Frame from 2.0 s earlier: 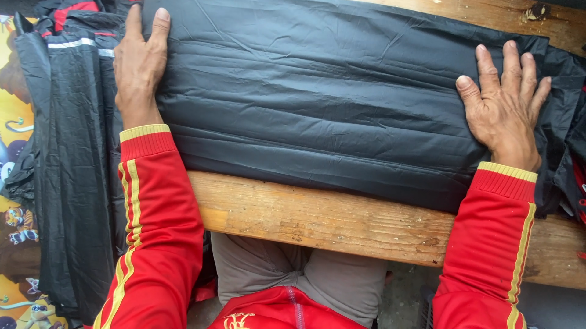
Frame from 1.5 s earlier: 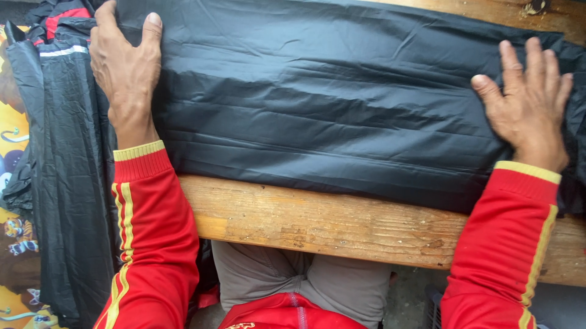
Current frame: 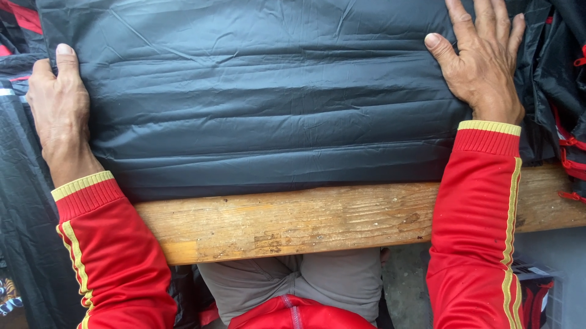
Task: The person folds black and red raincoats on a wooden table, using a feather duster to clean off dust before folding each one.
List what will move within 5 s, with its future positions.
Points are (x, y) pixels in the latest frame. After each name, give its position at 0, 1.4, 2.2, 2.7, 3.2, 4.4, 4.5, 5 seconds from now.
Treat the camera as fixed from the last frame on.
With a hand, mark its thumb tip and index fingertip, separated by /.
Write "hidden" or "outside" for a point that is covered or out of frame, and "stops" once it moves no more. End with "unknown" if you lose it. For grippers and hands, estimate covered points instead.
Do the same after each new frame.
black raincoat with red trim: (288, 91) (286, 92) (277, 97) (277, 97) (277, 97) (277, 97) (277, 97) (272, 95)
feather duster with red handle: hidden hidden hidden hidden hidden (485, 42) (429, 72) (457, 80)
left hand: (58, 43)/(67, 72) (172, 66)/(137, 19) (215, 118)/(167, 34) (220, 147)/(173, 53) (234, 150)/(206, 69) (227, 118)/(187, 41) (134, 53)/(72, 20) (35, 66)/(31, 63)

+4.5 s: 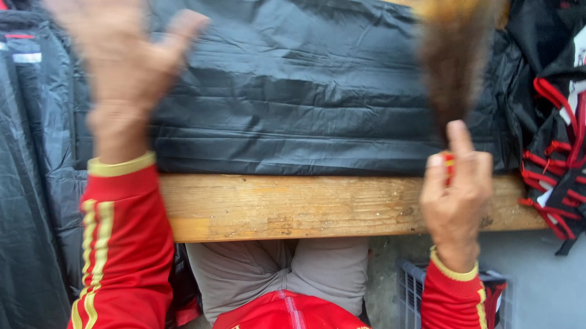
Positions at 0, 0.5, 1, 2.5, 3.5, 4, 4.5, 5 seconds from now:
black raincoat with red trim: (298, 87) (288, 89) (311, 89) (302, 88) (308, 97) (305, 90) stops
feather duster with red handle: (452, 73) (467, 86) (196, 35) (436, 92) (417, 133) (417, 133) (419, 116) (396, 86)
left hand: (207, 13)/outside (73, 13)/(67, 10) (84, 16)/(82, 13) outside (68, 2)/(72, 11) outside (279, 117)/(264, 39) (281, 119)/(265, 42)
right hand: (439, 157)/(457, 124) (463, 162)/(472, 137) (256, 87)/(240, 59) (421, 162)/(434, 132) (488, 155)/(488, 160) (471, 180)/(506, 164) (405, 183)/(424, 148) (404, 151)/(405, 121)

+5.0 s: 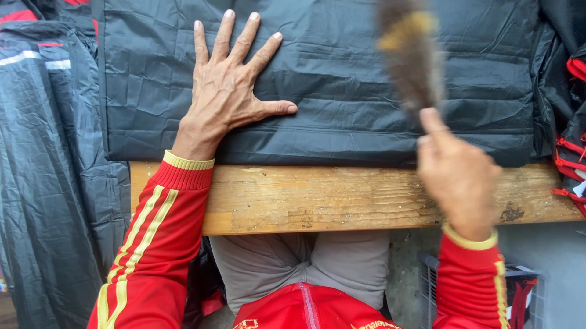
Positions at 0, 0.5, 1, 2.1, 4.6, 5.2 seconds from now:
feather duster with red handle: (415, 73) (354, 101) (427, 57) (212, 68) (270, 135) (269, 94)
left hand: (297, 112)/(280, 35) (298, 112)/(277, 28) (118, 21)/(87, 10) (103, 27)/(105, 17) unknown
right hand: (425, 140)/(425, 109) (389, 159)/(382, 133) (426, 130)/(435, 103) (269, 116)/(249, 91) (340, 217)/(326, 177) (299, 161)/(279, 129)

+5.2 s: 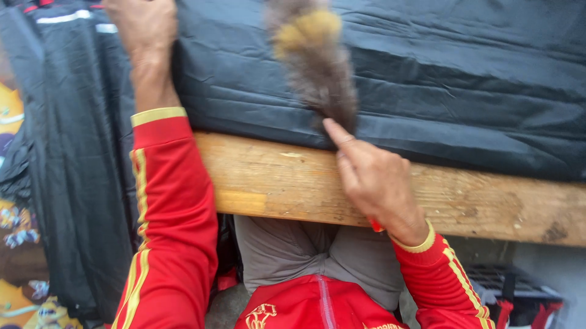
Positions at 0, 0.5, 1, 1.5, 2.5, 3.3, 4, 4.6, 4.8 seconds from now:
black raincoat with red trim: (380, 78) (366, 83) (389, 82) (389, 82) (374, 80) (376, 79) (383, 69) (372, 72) (368, 68)
feather duster with red handle: (320, 82) (557, 141) (570, 162) (585, 151) (553, 137) (554, 131) (576, 122) (576, 122) (559, 122)
left hand: outside outside outside (388, 182)/(417, 146) outside outside outside outside (222, 7)/outside
right hand: (345, 155)/(328, 120) (508, 202)/(552, 166) (526, 215)/(524, 186) (535, 209)/outside (527, 194)/(537, 164) (524, 186)/(539, 156) outside/(375, 323) (509, 185)/(581, 156) (504, 196)/(537, 169)

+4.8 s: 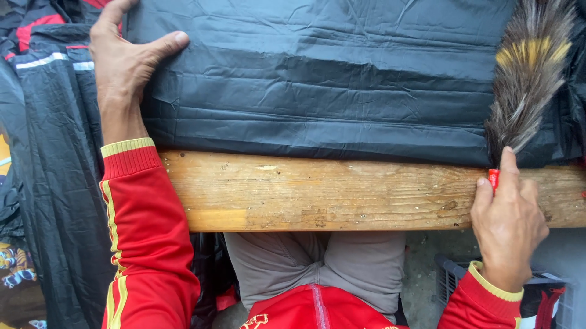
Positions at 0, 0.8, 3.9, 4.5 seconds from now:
black raincoat with red trim: (334, 75) (349, 75) (303, 41) (355, 76)
feather duster with red handle: (518, 105) (530, 71) hidden hidden
left hand: (187, 35)/outside (196, 44)/outside unknown
right hand: (483, 181)/(509, 152) (511, 133)/(512, 113) outside (517, 156)/(504, 131)

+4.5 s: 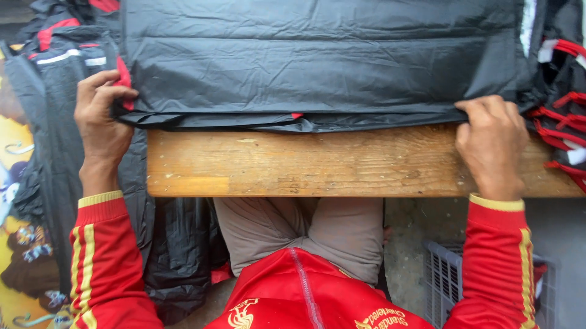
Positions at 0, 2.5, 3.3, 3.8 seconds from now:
black raincoat with red trim: (325, 59) hidden (328, 45) (333, 43)
feather duster with red handle: hidden (308, 105) (361, 116) (416, 130)
right hand: (471, 128)/(459, 105) (385, 161)/(382, 136) (364, 129)/(366, 104) (410, 160)/(425, 130)

